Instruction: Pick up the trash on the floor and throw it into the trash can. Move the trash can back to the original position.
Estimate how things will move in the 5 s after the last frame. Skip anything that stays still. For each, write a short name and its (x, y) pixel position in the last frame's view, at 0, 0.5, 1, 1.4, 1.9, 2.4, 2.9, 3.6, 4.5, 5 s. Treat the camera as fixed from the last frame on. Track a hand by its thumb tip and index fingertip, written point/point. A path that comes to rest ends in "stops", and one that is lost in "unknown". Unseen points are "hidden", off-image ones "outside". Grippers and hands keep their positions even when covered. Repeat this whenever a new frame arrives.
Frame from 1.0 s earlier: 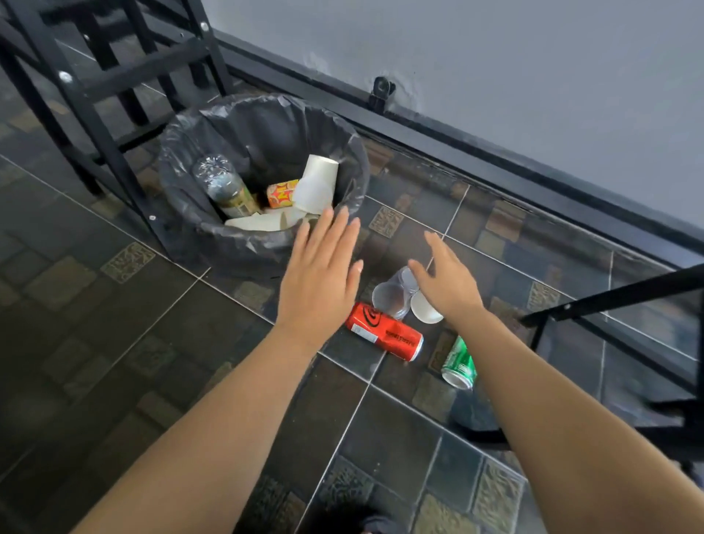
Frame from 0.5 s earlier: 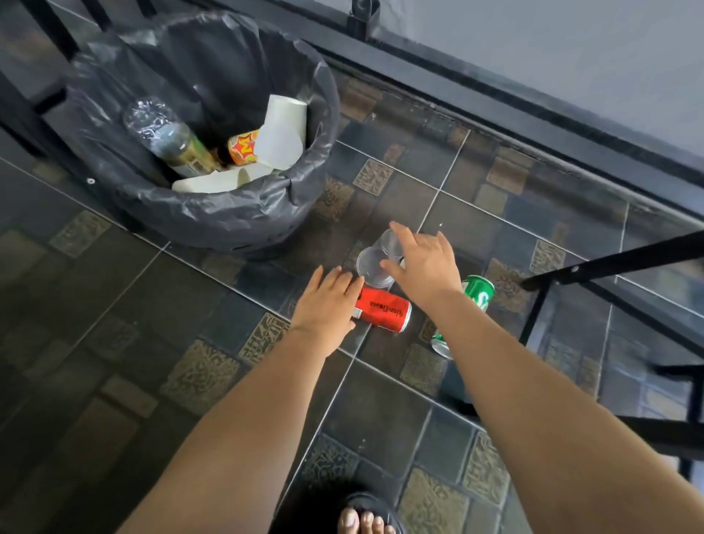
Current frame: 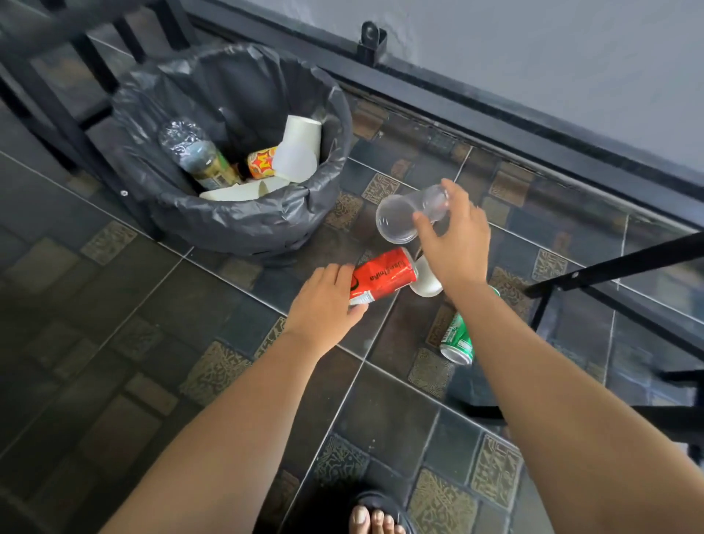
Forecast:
red soda can: (380, 276) (338, 109) (228, 146) (227, 176) stops
clear plastic cup: (412, 214) (438, 79) (294, 148) (306, 151) stops
white paper cup: (426, 280) (426, 280) (426, 280) (426, 280) (426, 280) (449, 261) (428, 236) (205, 79) (175, 104) (175, 104)
green Sprite can: (463, 333) (463, 333) (463, 333) (463, 333) (463, 333) (476, 309) (470, 266) (311, 57) (208, 121) (208, 121)
left hand: (360, 302)/(349, 272) (340, 169)/(290, 109) (225, 152)/(186, 113) (220, 142)/(206, 126) (426, 256)/(421, 210) (448, 287)/(456, 245) (424, 249)/(426, 210) (233, 129)/(184, 62) (155, 110)/(135, 93) (149, 131)/(150, 113)
right hand: (419, 212)/(445, 182) (418, 81)/(469, 47) (288, 147)/(306, 109) (307, 163)/(321, 126) (463, 263)/(494, 241) (454, 316)/(491, 287) (449, 286)/(488, 251) (320, 105)/(361, 34) (294, 115)/(316, 87) (325, 124)/(336, 93)

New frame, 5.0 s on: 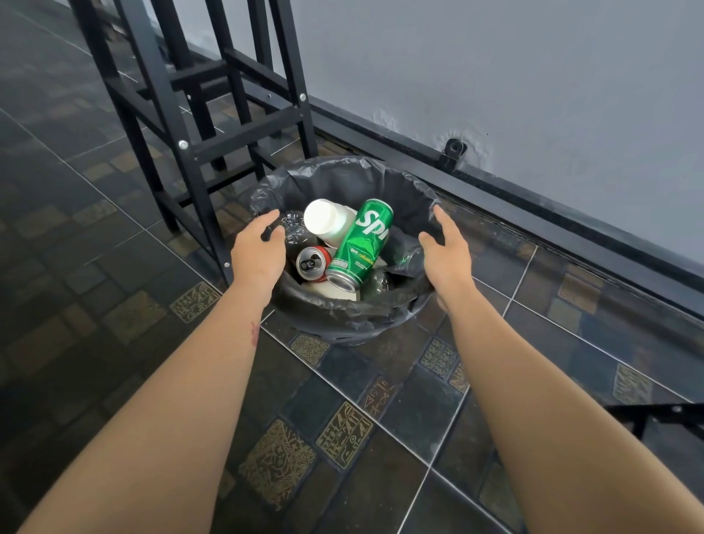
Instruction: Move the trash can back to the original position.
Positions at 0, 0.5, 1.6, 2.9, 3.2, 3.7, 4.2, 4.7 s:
trash can with black liner: (347, 247) (349, 258) hidden hidden hidden hidden hidden outside
left hand: (276, 226)/(277, 210) (255, 251)/(249, 219) unknown
right hand: (428, 235)/(439, 208) (450, 245)/(464, 205) unknown

